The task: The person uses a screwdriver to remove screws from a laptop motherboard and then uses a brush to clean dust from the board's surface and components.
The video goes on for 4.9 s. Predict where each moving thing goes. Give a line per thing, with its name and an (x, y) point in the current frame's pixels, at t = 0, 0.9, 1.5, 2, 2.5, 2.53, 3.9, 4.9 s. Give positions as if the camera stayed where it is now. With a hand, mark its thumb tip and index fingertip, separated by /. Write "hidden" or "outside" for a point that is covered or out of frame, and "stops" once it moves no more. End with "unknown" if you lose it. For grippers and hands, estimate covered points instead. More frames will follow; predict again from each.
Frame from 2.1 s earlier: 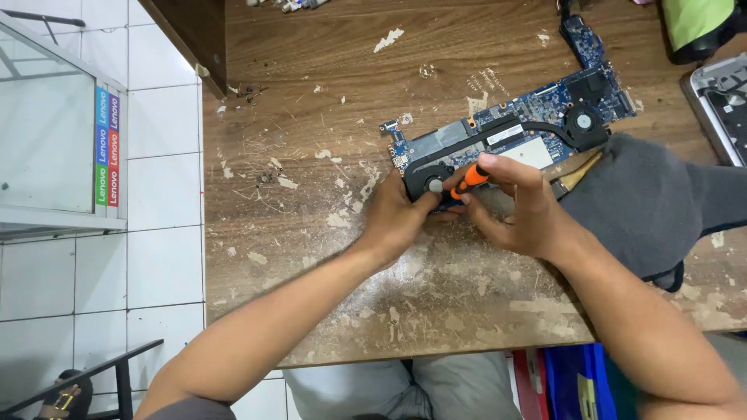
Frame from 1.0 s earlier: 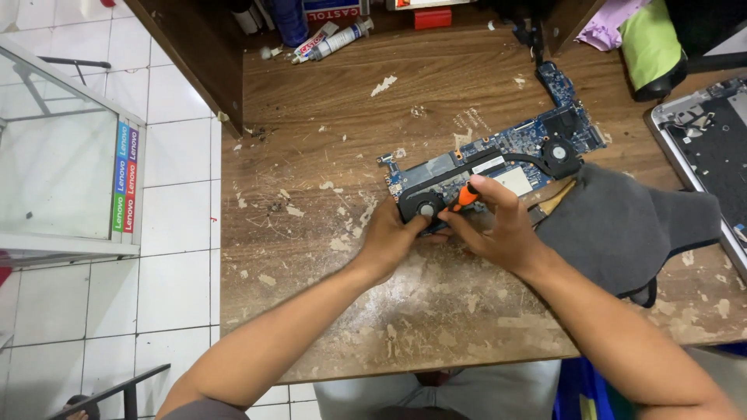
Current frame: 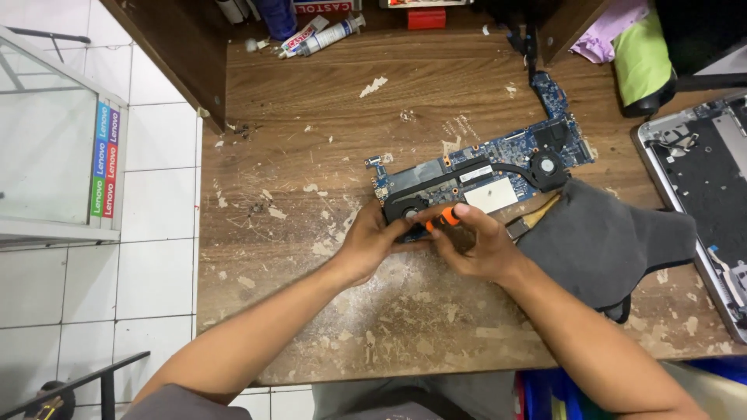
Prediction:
left hand: (416, 215)/(409, 205) (413, 213)/(398, 185) (414, 213)/(401, 188) (415, 219)/(404, 195) (418, 216)/(415, 200) (419, 217)/(416, 201) (414, 222)/(425, 206) (410, 230)/(418, 203)
right hand: (425, 234)/(448, 201) (432, 222)/(461, 183) (430, 221)/(457, 184) (428, 225)/(463, 188) (436, 224)/(468, 187) (436, 224)/(467, 186) (425, 234)/(449, 203) (435, 233)/(463, 197)

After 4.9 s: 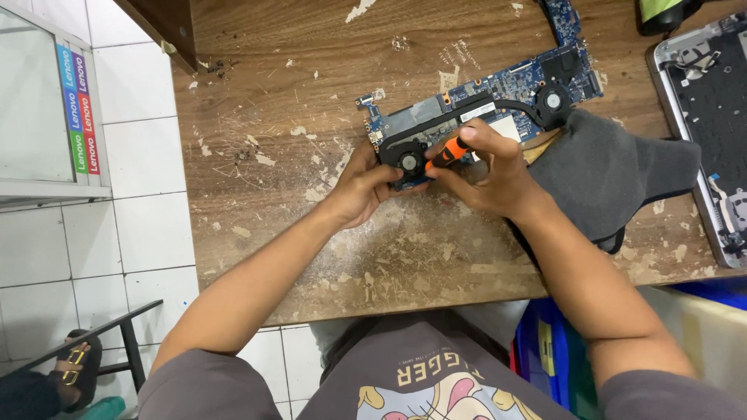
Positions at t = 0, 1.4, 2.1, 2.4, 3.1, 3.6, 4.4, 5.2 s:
orange and black screwdriver: (451, 150) (455, 143) (453, 152) (448, 152) (447, 151) (465, 143) (473, 139) (476, 130)
left hand: (405, 170)/(412, 141) (414, 164)/(413, 147) (417, 160)/(414, 145) (420, 162)/(417, 147) (415, 161)/(413, 146) (414, 197)/(406, 219) (332, 151)/(331, 159) (391, 166)/(393, 167)
right hand: (431, 172)/(460, 131) (435, 165)/(470, 117) (437, 169)/(469, 129) (430, 171)/(459, 133) (427, 172)/(454, 132) (448, 156)/(481, 120) (458, 145)/(508, 113) (470, 136)/(513, 107)

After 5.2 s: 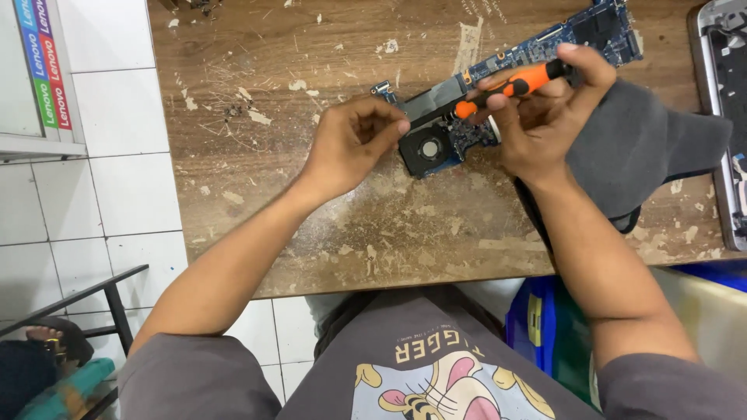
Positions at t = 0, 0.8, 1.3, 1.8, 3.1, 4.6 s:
orange and black screwdriver: (509, 89) (497, 102) (490, 119) (507, 96) (500, 77) (486, 102)
left hand: (403, 128)/(405, 130) (403, 121)/(414, 119) (401, 119)/(410, 118) (383, 98)/(390, 104) (380, 99)/(388, 87) (419, 145)/(392, 83)
right hand: (501, 96)/(557, 61) (490, 105)/(550, 92) (468, 126)/(531, 119) (495, 104)/(559, 78) (492, 80)/(546, 33) (472, 113)/(534, 69)

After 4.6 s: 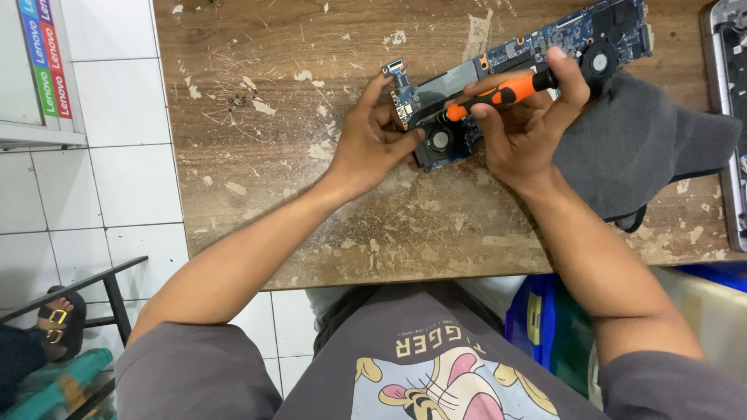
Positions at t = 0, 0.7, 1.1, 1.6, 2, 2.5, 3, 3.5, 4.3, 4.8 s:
orange and black screwdriver: (496, 94) (467, 113) (452, 119) (446, 114) (449, 113) (448, 113) (450, 111) (458, 104) (450, 115) (455, 110)
right hand: (480, 106)/(547, 60) (461, 128)/(498, 92) (440, 129)/(469, 97) (432, 124)/(464, 87) (437, 124)/(476, 84) (423, 122)/(467, 86) (425, 121)/(466, 73) (433, 115)/(476, 62) (426, 125)/(460, 81) (433, 122)/(471, 72)

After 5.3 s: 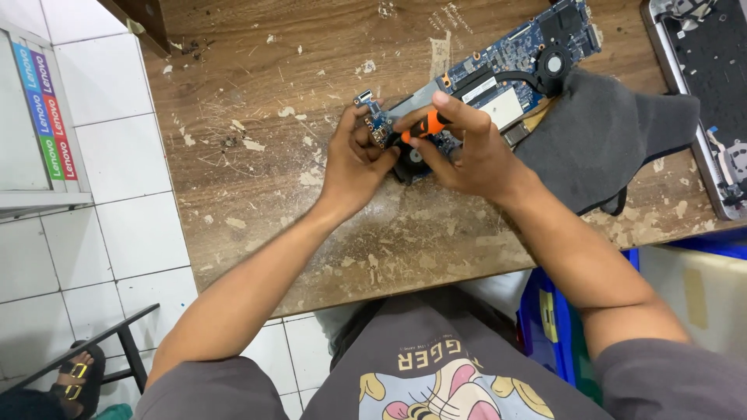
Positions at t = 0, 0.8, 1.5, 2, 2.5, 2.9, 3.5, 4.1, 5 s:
orange and black screwdriver: (425, 126) (427, 131) (423, 138) (425, 132) (437, 118) (424, 126) (419, 139) (421, 136) (411, 137)
left hand: (397, 153)/(376, 102) (394, 152)/(381, 108) (390, 151)/(383, 110) (387, 151)/(379, 110) (388, 150)/(380, 117) (374, 151)/(369, 156) (426, 164)/(429, 136) (430, 156)/(432, 140) (418, 144)/(420, 122)
right hand: (406, 140)/(431, 92) (401, 144)/(439, 96) (400, 149)/(417, 117) (403, 145)/(426, 100) (417, 137)/(453, 75) (415, 141)/(425, 87) (409, 158)/(431, 89) (401, 155)/(396, 140) (405, 157)/(408, 155)

